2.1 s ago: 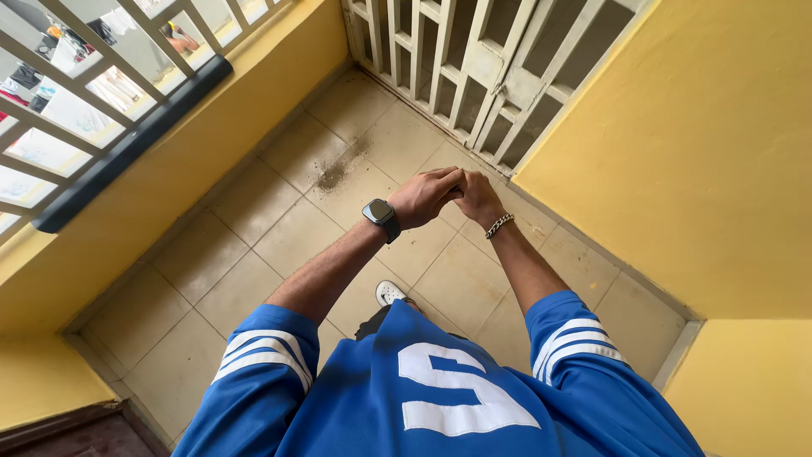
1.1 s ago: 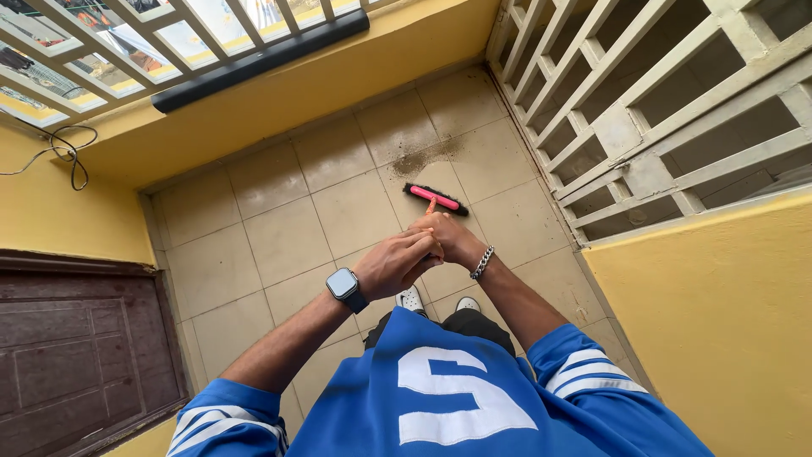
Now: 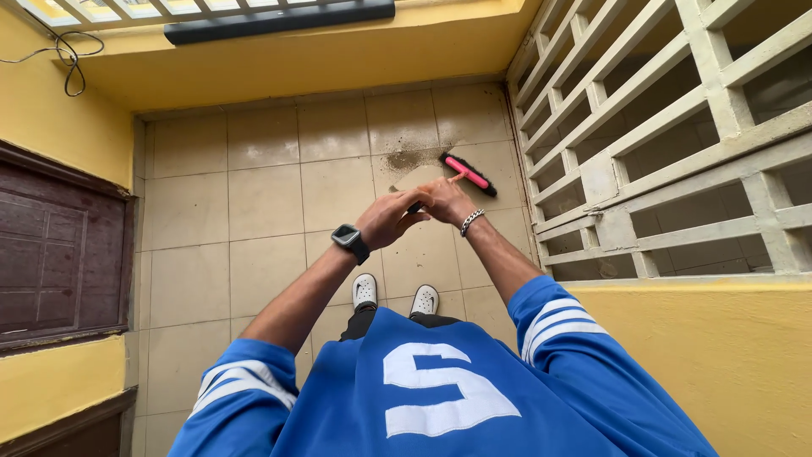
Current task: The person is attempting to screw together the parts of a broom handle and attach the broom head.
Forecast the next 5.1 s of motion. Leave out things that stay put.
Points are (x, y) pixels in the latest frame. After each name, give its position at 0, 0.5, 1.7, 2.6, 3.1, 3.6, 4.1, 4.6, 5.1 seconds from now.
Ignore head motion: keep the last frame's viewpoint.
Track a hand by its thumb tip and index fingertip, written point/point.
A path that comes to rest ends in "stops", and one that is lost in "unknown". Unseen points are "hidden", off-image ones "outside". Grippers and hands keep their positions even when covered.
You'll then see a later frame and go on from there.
pink broom with orange handle: (459, 176) (400, 244) (424, 194) (420, 172) (479, 150) (433, 157) (385, 181) (348, 264) (316, 316)
left hand: (428, 217)/(429, 204) (429, 256)/(429, 231) (408, 227)/(403, 223) (434, 213)/(437, 185) (436, 183)/(444, 175) (383, 198)/(389, 187) (371, 217)/(365, 202) (364, 251)/(368, 259) (326, 307)/(330, 326)
right hand: (424, 201)/(423, 201) (407, 253)/(406, 249) (400, 224)/(398, 221) (417, 205)/(421, 199) (445, 170)/(449, 160) (396, 185)/(405, 185) (380, 208)/(378, 204) (361, 260)/(361, 256) (335, 310)/(338, 306)

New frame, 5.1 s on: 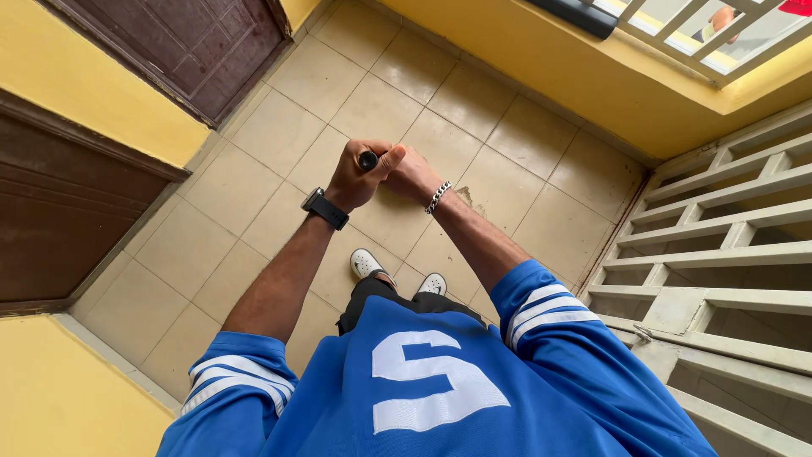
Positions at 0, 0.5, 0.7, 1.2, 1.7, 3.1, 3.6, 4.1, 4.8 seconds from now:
pink broom with orange handle: (367, 160) (484, 170) (500, 180) (432, 195) (303, 192) (255, 219) (309, 230) (410, 205) (316, 208)
left hand: (400, 151)/(382, 174) (460, 171)/(450, 181) (462, 175)/(445, 187) (384, 170)/(365, 184) (316, 188)/(305, 204) (271, 213)/(243, 232) (308, 195)/(279, 211) (368, 215)/(353, 221) (279, 225)/(262, 239)
right hand: (377, 170)/(380, 168) (444, 169)/(447, 172) (444, 175)/(446, 178) (365, 178)/(370, 179) (311, 192)/(319, 197) (281, 220)/(289, 222) (296, 199)/(311, 207) (371, 203)/(375, 206) (285, 222)/(294, 224)

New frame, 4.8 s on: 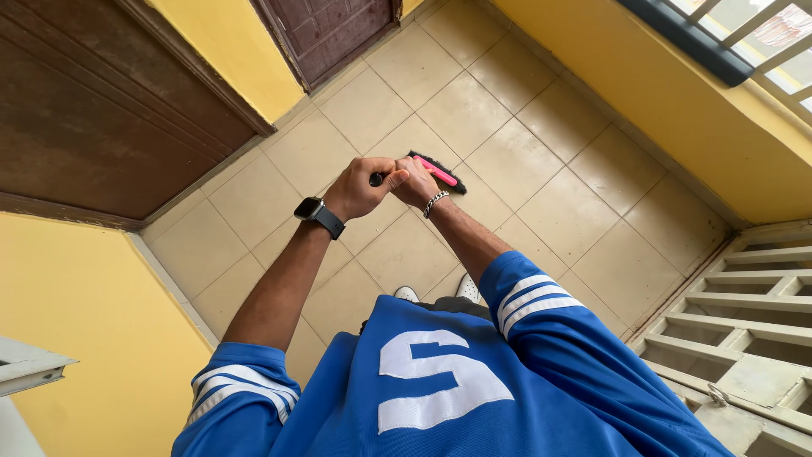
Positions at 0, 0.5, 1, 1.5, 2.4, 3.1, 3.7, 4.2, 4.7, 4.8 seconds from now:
pink broom with orange handle: (429, 169) (417, 157) (528, 180) (504, 170) (395, 149) (468, 210) (364, 206) (389, 145) (426, 149) (422, 150)
left hand: (408, 171)/(382, 182) (448, 159)/(427, 163) (506, 171)/(507, 153) (463, 146)/(470, 148) (407, 144)/(414, 145) (450, 158)/(469, 155) (361, 167)/(372, 160) (405, 149)/(415, 145) (444, 151)/(453, 152) (438, 152)/(445, 154)
right hand: (385, 178)/(392, 182) (414, 160)/(422, 160) (481, 156)/(484, 145) (449, 153)/(443, 149) (394, 156)/(392, 151) (432, 169)/(434, 163) (349, 187)/(354, 186) (387, 155)/(388, 151) (430, 162)/(429, 156) (424, 162)/(422, 157)

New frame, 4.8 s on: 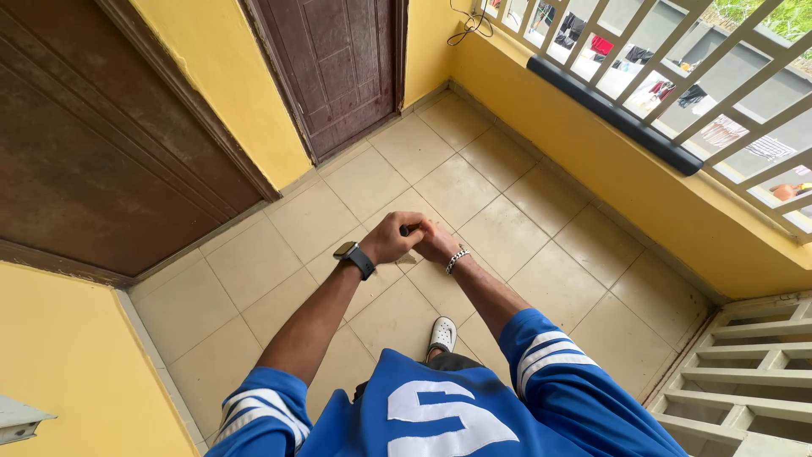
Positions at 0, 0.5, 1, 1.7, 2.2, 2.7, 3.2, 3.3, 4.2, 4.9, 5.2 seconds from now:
pink broom with orange handle: (407, 230) (352, 228) (412, 201) (541, 241) (469, 215) (392, 242) (335, 281) (338, 280) (352, 300) (345, 307) (292, 348)
left hand: (422, 232)/(429, 234) (371, 226)/(379, 226) (442, 202)/(449, 199) (504, 191)/(504, 194) (429, 212)/(427, 217) (363, 247)/(364, 250) (347, 276)/(351, 276) (351, 276)/(353, 277) (368, 300)/(372, 298) (225, 416)/(207, 411) (306, 362)/(262, 325)
right hand: (409, 240)/(408, 235) (355, 241)/(352, 237) (409, 208)/(409, 206) (484, 208)/(487, 209) (413, 222)/(418, 222) (356, 259)/(356, 262) (340, 289)/(336, 286) (342, 295)/(339, 291) (356, 301)/(352, 294) (350, 314)/(346, 311) (311, 344)/(303, 341)

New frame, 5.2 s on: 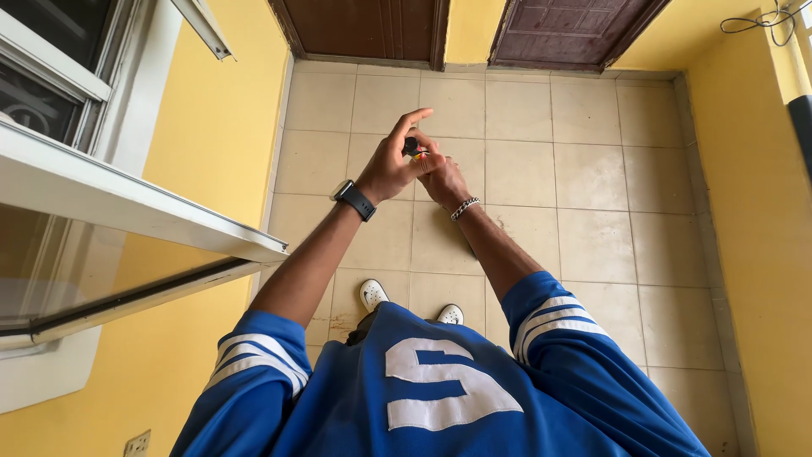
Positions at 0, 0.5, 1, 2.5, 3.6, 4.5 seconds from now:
pink broom with orange handle: (417, 155) (437, 164) (488, 200) (432, 145) (545, 240) (546, 190)
left hand: (442, 163)/(429, 109) (454, 145)/(456, 146) (463, 155)/(462, 161) (453, 131)/(453, 139) (544, 167)/(518, 183) (559, 131)/(526, 148)
right hand: (420, 171)/(415, 164) (432, 169)/(435, 165) (441, 174)/(439, 161) (427, 160)/(426, 155) (508, 196)/(509, 199) (513, 160)/(514, 168)

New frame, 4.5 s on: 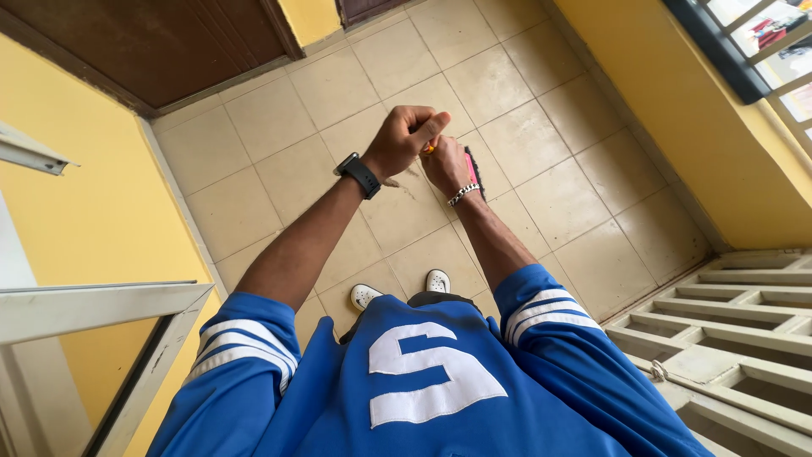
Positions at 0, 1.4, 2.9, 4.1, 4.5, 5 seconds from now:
pink broom with orange handle: (464, 165) (431, 169) (369, 158) (432, 153) (414, 145) (378, 148)
left hand: (445, 116)/(424, 143) (385, 140)/(369, 168) (380, 118)/(358, 150) (448, 118)/(429, 143) (429, 113)/(412, 142) (381, 122)/(364, 153)
right hand: (420, 145)/(426, 150) (374, 173)/(380, 169) (365, 163)/(370, 160) (427, 159)/(432, 158) (404, 150)/(409, 146) (356, 159)/(355, 154)

